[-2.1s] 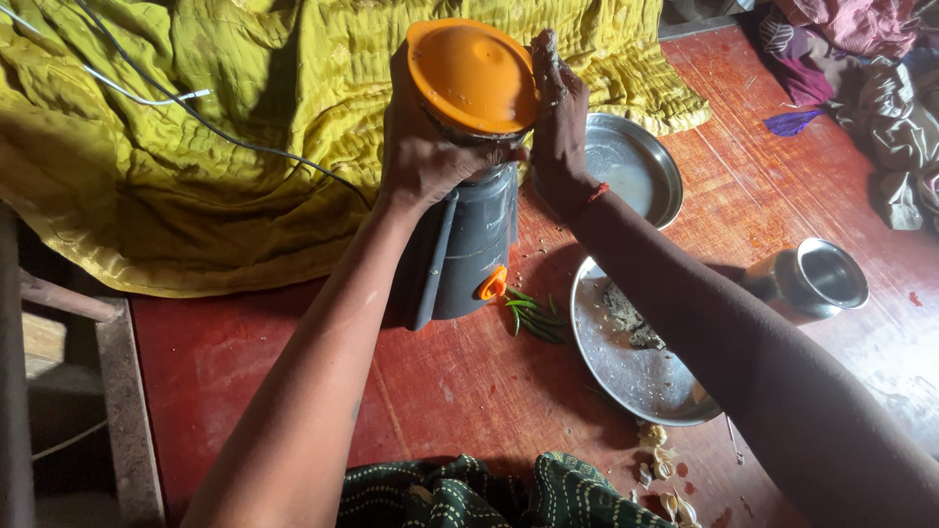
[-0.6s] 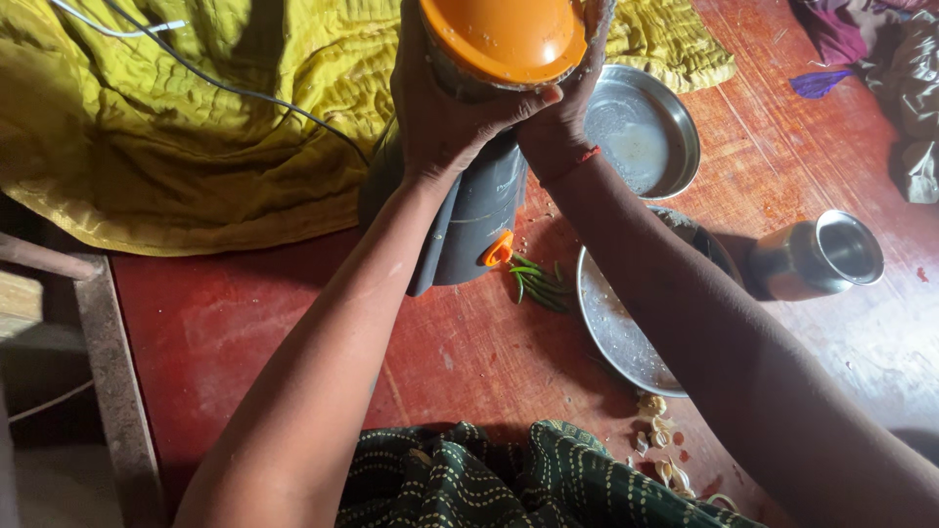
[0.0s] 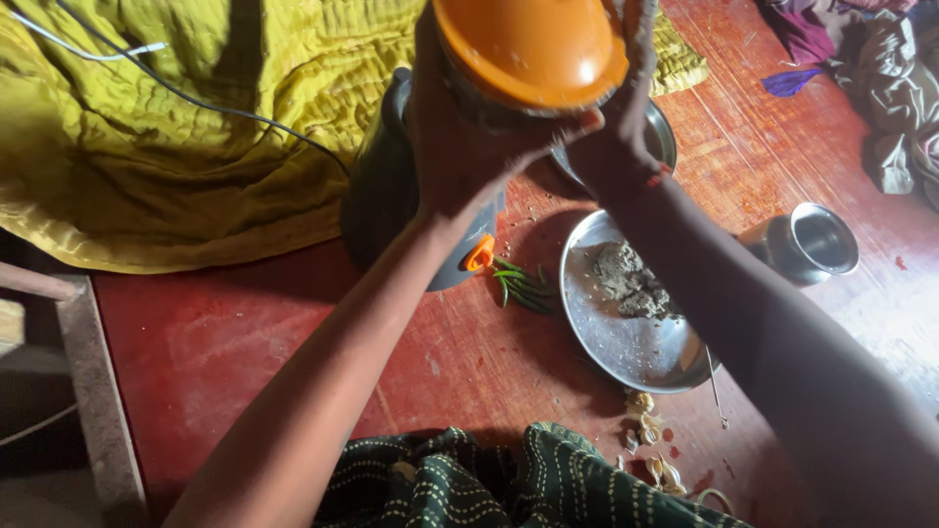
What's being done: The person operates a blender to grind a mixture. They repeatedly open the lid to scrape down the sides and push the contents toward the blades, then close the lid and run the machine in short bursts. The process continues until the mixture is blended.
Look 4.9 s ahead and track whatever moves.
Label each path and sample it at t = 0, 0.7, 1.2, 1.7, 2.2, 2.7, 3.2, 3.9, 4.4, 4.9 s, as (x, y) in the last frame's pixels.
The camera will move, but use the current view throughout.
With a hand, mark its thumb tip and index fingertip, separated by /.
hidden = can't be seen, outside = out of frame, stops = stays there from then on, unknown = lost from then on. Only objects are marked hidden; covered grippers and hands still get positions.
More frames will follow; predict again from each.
small steel blender jar: (516, 111) (554, 240) (540, 260) (541, 270) (544, 265) (534, 279) (542, 277) (541, 270) (536, 259) (535, 291)
orange blender jar lid: (530, 41) (570, 195) (553, 228) (550, 249) (552, 249) (542, 257) (554, 252) (551, 254) (547, 240) (546, 274)
left hand: (590, 132)/(480, 11) (607, 273)/(531, 157) (580, 292)/(524, 196) (571, 303)/(521, 214) (578, 299)/(524, 215) (561, 305)/(519, 229) (565, 310)/(530, 232) (555, 312)/(530, 235) (551, 295)/(522, 223) (543, 333)/(523, 257)
right hand: (601, 46)/outside (598, 206)/(638, 147) (613, 205)/(591, 208) (591, 221)/(574, 226) (591, 217)/(569, 225) (579, 226)/(561, 231) (602, 228)/(582, 232) (586, 232)/(567, 232) (585, 210)/(567, 213) (585, 243)/(565, 251)

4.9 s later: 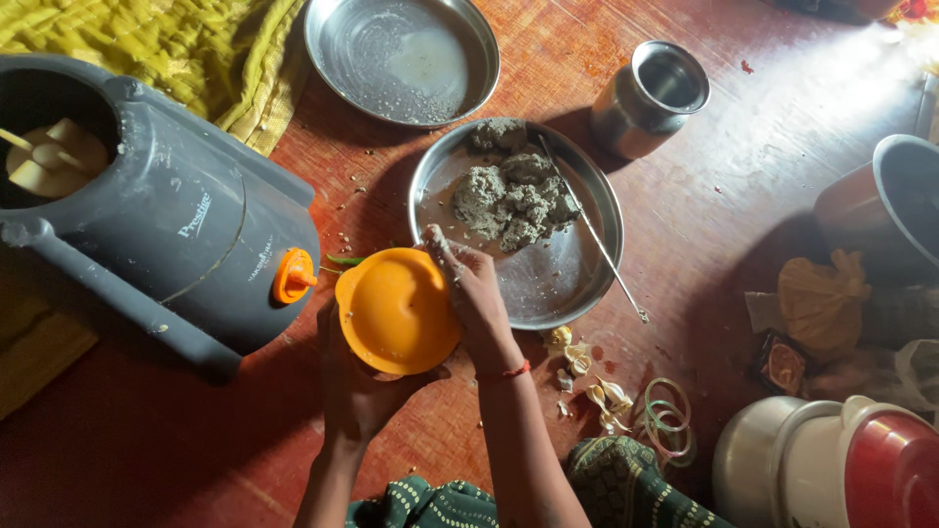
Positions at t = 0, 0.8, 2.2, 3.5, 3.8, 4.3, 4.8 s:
small steel blender jar: (398, 331) (376, 279) (362, 290) stops
orange blender jar lid: (399, 311) (376, 257) (355, 265) stops
left hand: (433, 373)/(365, 290) (420, 314)/(350, 234) (383, 346)/(279, 317) (280, 204)/(195, 155) (290, 207)/(205, 153) (294, 193)/(204, 136) (307, 143)/(207, 71)
right hand: (434, 237)/(416, 252) (434, 183)/(417, 185) (447, 176)/(417, 185) (253, 153)/(269, 153) (243, 152)/(254, 148) (233, 143)/(256, 132) (257, 142)/(268, 134)

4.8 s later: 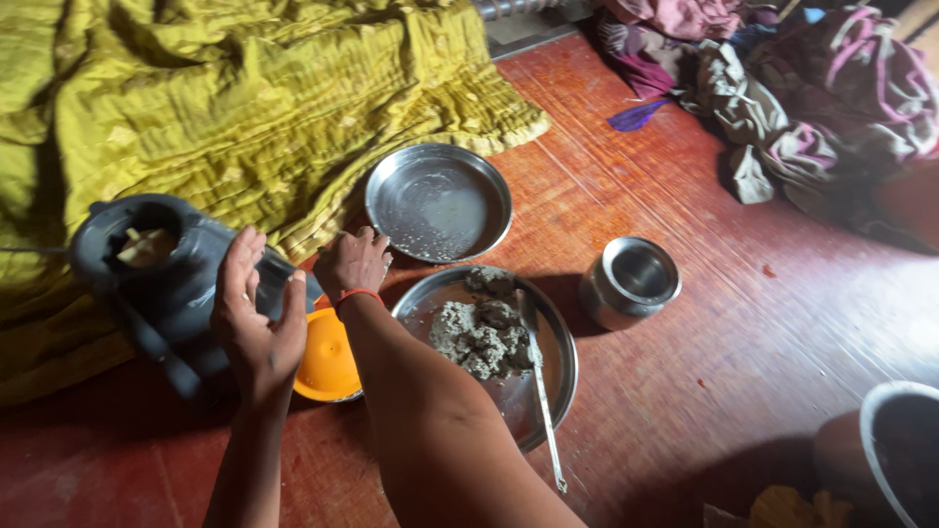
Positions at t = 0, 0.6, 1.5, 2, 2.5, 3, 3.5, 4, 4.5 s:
orange blender jar lid: (329, 353) (329, 353) (329, 353) (329, 353) (329, 353) (329, 353) (329, 353) (296, 319) (274, 324)
left hand: (299, 273)/(252, 228) (303, 220)/(265, 186) (347, 251)/(309, 219) (369, 253)/(333, 219) (344, 254)/(309, 223) (343, 273)/(337, 242) (337, 276)/(336, 250) (338, 311)/(334, 267) (327, 325)/(322, 281)
right hand: (321, 257)/(333, 253) (346, 257)/(360, 253) (394, 290)/(404, 270) (421, 295)/(433, 277) (417, 289)/(422, 278) (341, 269)/(339, 245) (364, 282)/(362, 277) (381, 284)/(382, 280) (375, 285)/(373, 278)

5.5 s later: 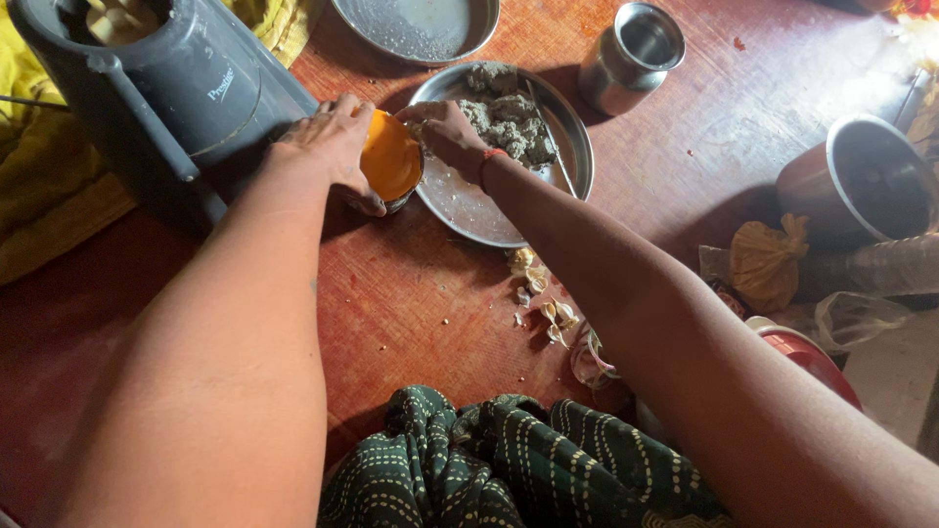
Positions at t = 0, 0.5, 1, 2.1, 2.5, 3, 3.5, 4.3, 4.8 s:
orange blender jar lid: (381, 154) (384, 152) (378, 112) (345, 77) (351, 65) (339, 44) (341, 54) (343, 78) (345, 24)
left hand: (371, 206)/(364, 109) (383, 206)/(371, 112) (399, 155)/(364, 81) (333, 26)/(358, 67) outside/(381, 53) outside/(370, 18) outside/(375, 36) outside/(371, 82) outside
right hand: (411, 128)/(394, 120) (434, 146)/(400, 120) (436, 126)/(418, 90) (415, 42)/(415, 50) (407, 39)/(399, 44) (379, 28)/(362, 2) (358, 43)/(336, 4) (362, 16)/(365, 2) (378, 47)/(388, 47)

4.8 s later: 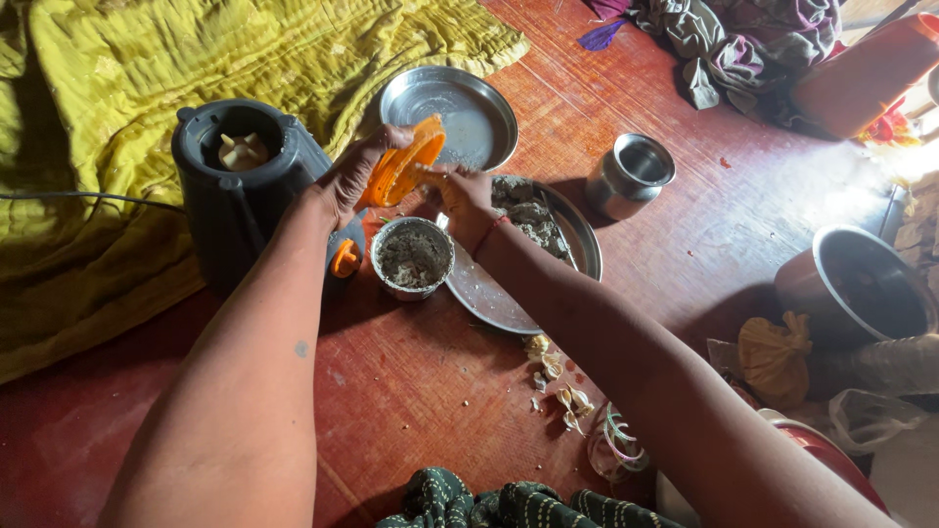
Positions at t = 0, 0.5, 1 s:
left hand: (405, 134)/(428, 136) (381, 124)/(414, 127) (368, 104)/(416, 130)
right hand: (420, 170)/(428, 171) (430, 164)/(423, 155) (385, 179)/(375, 166)

